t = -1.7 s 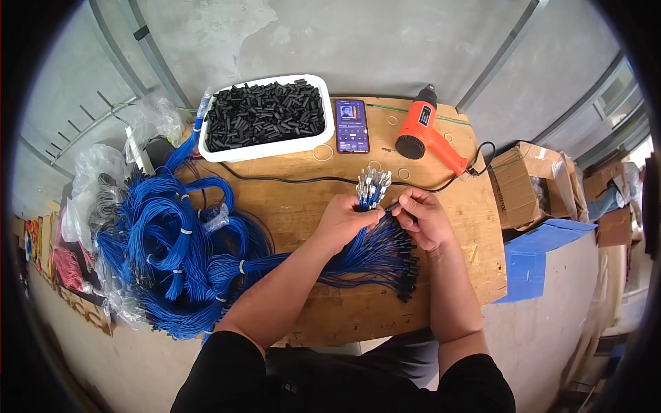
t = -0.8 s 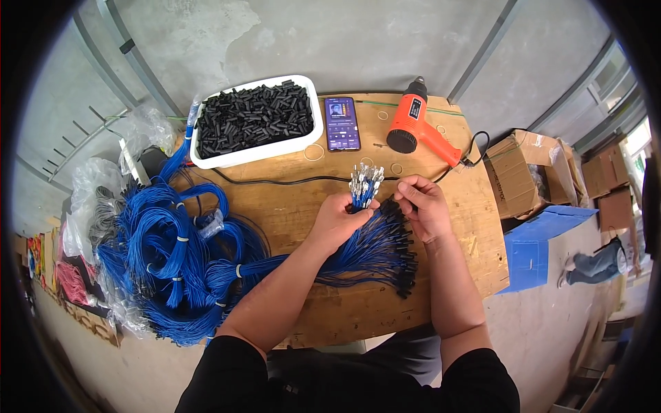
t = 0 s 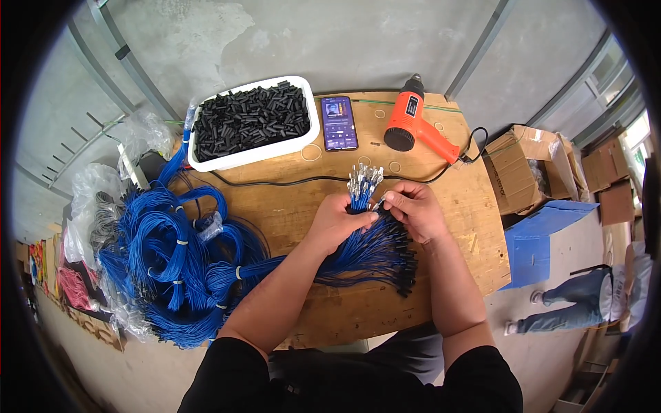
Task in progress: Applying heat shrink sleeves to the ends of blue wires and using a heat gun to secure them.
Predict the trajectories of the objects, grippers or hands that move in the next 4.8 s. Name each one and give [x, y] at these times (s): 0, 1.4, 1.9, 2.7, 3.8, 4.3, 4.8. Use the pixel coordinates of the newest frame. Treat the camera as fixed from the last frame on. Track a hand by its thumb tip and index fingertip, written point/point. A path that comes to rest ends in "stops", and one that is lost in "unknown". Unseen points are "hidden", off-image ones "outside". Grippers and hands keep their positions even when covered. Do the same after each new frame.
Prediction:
blue wire bundle with metal terminals: [358, 248] [388, 253] [371, 253] [396, 283] stops
handful of black sleeves: [403, 213] [404, 195] [421, 239] [404, 239] [339, 275] [357, 297] hidden
left hand: [376, 216]/[373, 209] [359, 201]/[355, 203] [361, 200]/[357, 203] [336, 205]/[311, 177] [329, 239]/[352, 241] [368, 267]/[372, 273] [388, 282]/[386, 281]
right hand: [388, 192]/[388, 198] [404, 174]/[399, 168] [418, 219]/[406, 210] [414, 222]/[409, 220] [353, 289]/[353, 280] [395, 290]/[397, 285] [502, 302]/[515, 286]

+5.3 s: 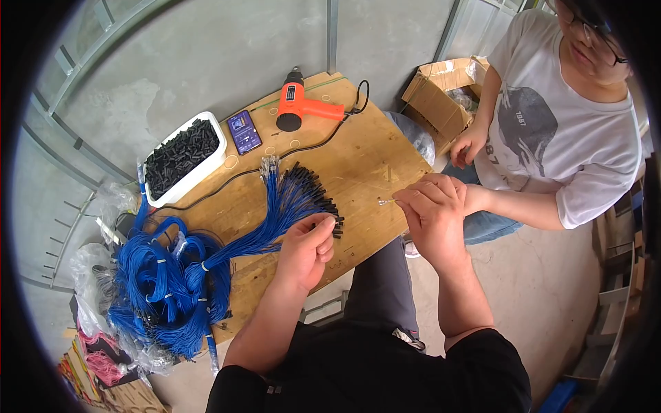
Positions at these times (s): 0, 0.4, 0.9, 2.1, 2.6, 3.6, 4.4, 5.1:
yellow wire: [391, 201] [372, 213] [366, 215] [361, 226] [360, 228] hidden [358, 235] [354, 231]
black heat shrink sleeve: hidden [349, 213] [347, 216] [347, 226] [343, 228] [341, 227] [343, 234] [341, 228]
left hand: [328, 220]/[331, 220] [337, 214]/[341, 218] [336, 214]/[340, 221] [339, 222]/[337, 230] [341, 233]/[342, 221] [336, 230]/[339, 219] [338, 235]/[340, 227] [335, 225]/[339, 222]
right hand: [405, 202]/[404, 197] [385, 216]/[383, 210] [382, 217]/[379, 211] [381, 231]/[372, 223] [375, 233]/[370, 227] unknown

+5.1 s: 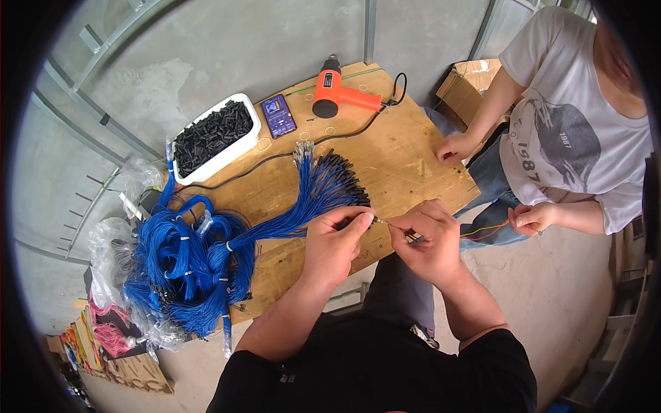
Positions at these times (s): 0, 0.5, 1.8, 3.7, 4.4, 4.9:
yellow wire: [387, 222] [386, 222] [389, 218] [388, 239] [355, 175] [357, 185]
handful of black sleeves: [342, 224] [340, 224] [357, 236] hidden hidden hidden
left hand: [368, 215]/[372, 212] [367, 214]/[369, 215] [371, 227]/[367, 200] [373, 195]/[375, 203] [353, 182]/[360, 191] [362, 192]/[368, 196]
right hand: [398, 230]/[398, 225] [397, 230]/[398, 225] [389, 223]/[395, 213] [371, 99]/[368, 90] [377, 176]/[365, 168] [359, 182]/[365, 179]

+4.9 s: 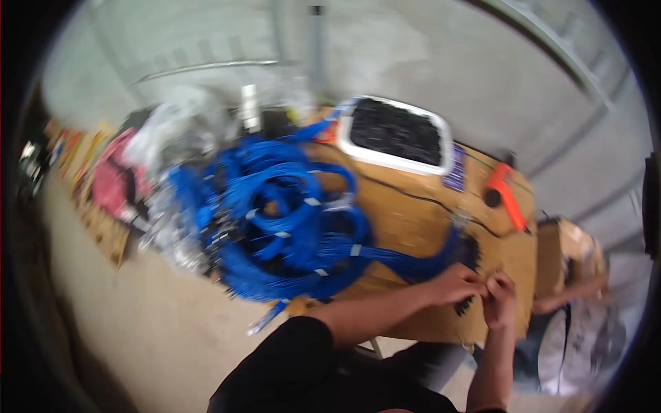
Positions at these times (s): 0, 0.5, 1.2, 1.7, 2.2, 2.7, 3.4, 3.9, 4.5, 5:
yellow wire: [485, 284] [483, 272] [479, 267] [479, 274] [476, 279] [475, 275] [470, 271] [473, 274] [472, 266] [471, 260]
black heat shrink sleeve: hidden hidden [495, 238] [494, 241] [485, 234] [468, 238] [474, 238] [478, 229] [482, 233] [488, 231]
left hand: [484, 291]/[482, 295] [478, 282]/[477, 279] [477, 273]/[475, 276] [478, 279]/[477, 282] [479, 278]/[477, 278] [469, 257]/[478, 260] [468, 256]/[474, 257] [466, 252]/[473, 260] [475, 270]/[479, 266] [471, 262]/[472, 258]
right hand: [491, 284]/[495, 285] [493, 258]/[496, 259] [492, 276]/[490, 278] [483, 299]/[485, 301] [468, 303]/[473, 299] [473, 296]/[475, 296] [462, 290]/[463, 289] [466, 296]/[468, 295] [461, 294]/[464, 294] [514, 234]/[524, 223]

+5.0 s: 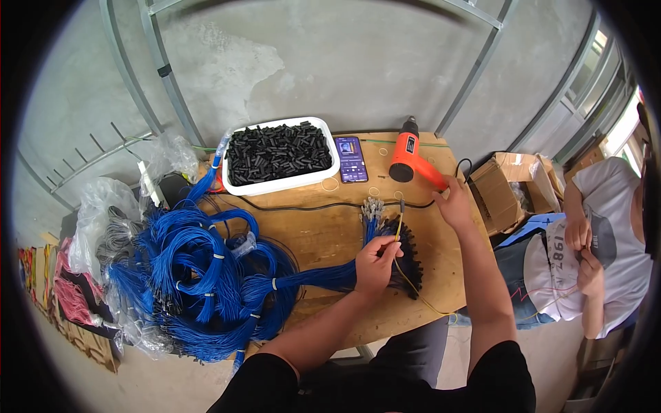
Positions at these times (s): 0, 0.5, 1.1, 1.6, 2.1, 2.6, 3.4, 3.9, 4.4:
orange heat gun: [408, 155] [406, 154] [462, 154] [467, 241] hidden hidden hidden hidden hidden
yellow wire: [397, 242] [401, 240] [400, 232] [395, 202] [402, 187] [409, 182] [414, 181] stops
black heat shrink sleeve: [402, 206] [408, 210] [406, 200] [410, 172] [425, 162] [431, 161] stops
left hand: [397, 244]/[397, 239] [397, 245]/[399, 240] [398, 239]/[398, 230] [397, 204]/[398, 200] [405, 188]/[404, 182] [408, 185]/[408, 179] [413, 182]/[413, 178] [414, 183]/[414, 176] [416, 181]/[420, 184]
right hand: [437, 194]/[443, 179] [420, 174]/[427, 159] [465, 187]/[471, 171] [449, 256]/[452, 256] unknown

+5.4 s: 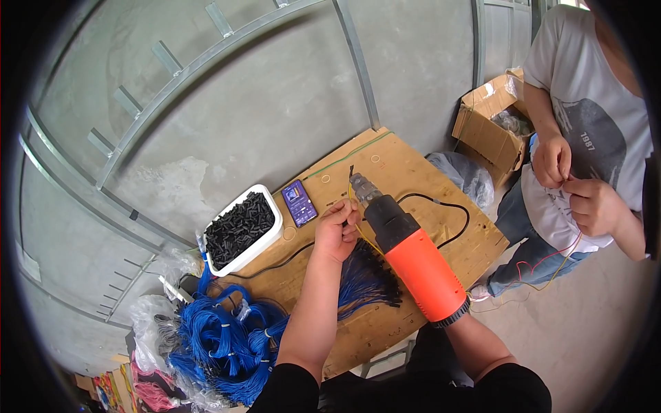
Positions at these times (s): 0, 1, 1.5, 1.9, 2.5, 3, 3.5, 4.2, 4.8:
blue wire bundle with metal terminals: [351, 284] [351, 284] [351, 284] [351, 284] [351, 284] [351, 284] [339, 286] stops
orange heat gun: hidden hidden [385, 194] [340, 169] stops
yellow wire: [350, 202] [339, 201] [323, 211] [356, 191] [433, 197] [526, 281] hidden hidden hidden
handful of black sleeves: hidden [327, 220] [312, 230] [330, 250] [354, 275] [374, 296] [408, 279] [413, 285] [412, 286]
black heat shrink sleeve: [351, 170] [342, 166] [321, 172] [349, 146] [440, 115] hidden hidden hidden hidden
left hand: [347, 200]/[352, 207] [338, 205]/[339, 203] [324, 214]/[323, 210] [355, 193]/[356, 187] [427, 166]/[429, 162] [361, 274]/[380, 271] [334, 266]/[322, 266] [340, 259]/[326, 264] [336, 257]/[328, 259]

